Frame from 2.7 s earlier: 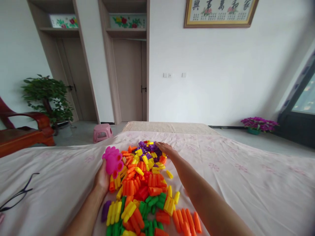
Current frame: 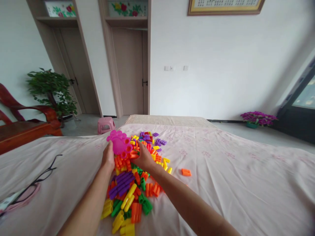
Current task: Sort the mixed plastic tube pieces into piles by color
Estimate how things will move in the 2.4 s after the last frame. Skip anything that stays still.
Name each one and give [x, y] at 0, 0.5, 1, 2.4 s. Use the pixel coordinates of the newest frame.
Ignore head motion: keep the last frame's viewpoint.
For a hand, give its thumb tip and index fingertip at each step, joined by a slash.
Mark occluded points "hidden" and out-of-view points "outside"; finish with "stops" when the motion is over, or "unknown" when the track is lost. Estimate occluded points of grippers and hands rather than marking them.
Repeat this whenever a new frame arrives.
pink flower-shaped plastic piece: [120, 142] [143, 143] [175, 151] [155, 140]
left hand: [112, 141]/[118, 140] [137, 139]/[137, 140] [131, 225]/[148, 216] [125, 139]/[133, 137]
right hand: [133, 160]/[136, 140] [145, 151]/[144, 142] [181, 156]/[179, 155] [159, 140]/[158, 138]

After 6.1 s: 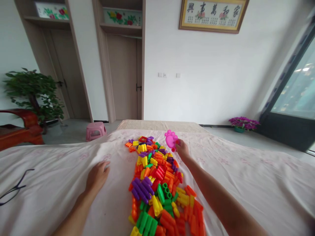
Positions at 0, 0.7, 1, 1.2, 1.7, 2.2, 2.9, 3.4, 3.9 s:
pink flower-shaped plastic piece: [171, 139] [146, 136] [144, 135] [141, 134] [122, 149] [161, 142] [183, 153] [174, 156] [182, 160]
heap of mixed-color plastic tube pieces: [160, 184] [156, 176] [156, 178] [153, 178] [154, 182] [158, 186] [157, 191] [158, 185] [147, 182]
left hand: [108, 167]/[111, 162] [110, 166]/[112, 161] [107, 160]/[106, 156] [106, 160]/[105, 155] [102, 157]/[100, 153] [117, 158]/[121, 157] outside/[169, 226] [162, 184]/[164, 182] [197, 226]/[198, 210]
right hand: [176, 145]/[175, 141] [154, 139]/[151, 136] [152, 137]/[148, 134] [148, 136]/[146, 133] [135, 148]/[129, 148] [169, 144]/[166, 141] [192, 158]/[188, 153] [185, 166]/[181, 159] [193, 167]/[189, 161]

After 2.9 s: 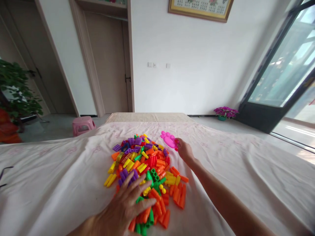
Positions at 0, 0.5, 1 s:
pink flower-shaped plastic piece: [169, 140] [161, 143] [169, 146]
heap of mixed-color plastic tube pieces: [147, 174] [147, 169] [137, 167]
left hand: [141, 227]/[154, 197] [149, 167]/[151, 165] [177, 194]/[178, 183]
right hand: [177, 143]/[174, 140] [171, 150]/[167, 145] [178, 151]/[175, 146]

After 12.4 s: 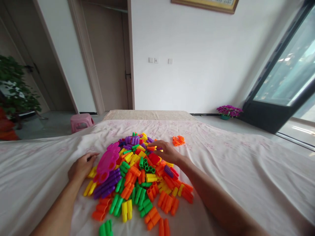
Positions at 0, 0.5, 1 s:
right hand: [154, 152]/[148, 147] [150, 154]/[144, 148] [152, 165]/[142, 156]

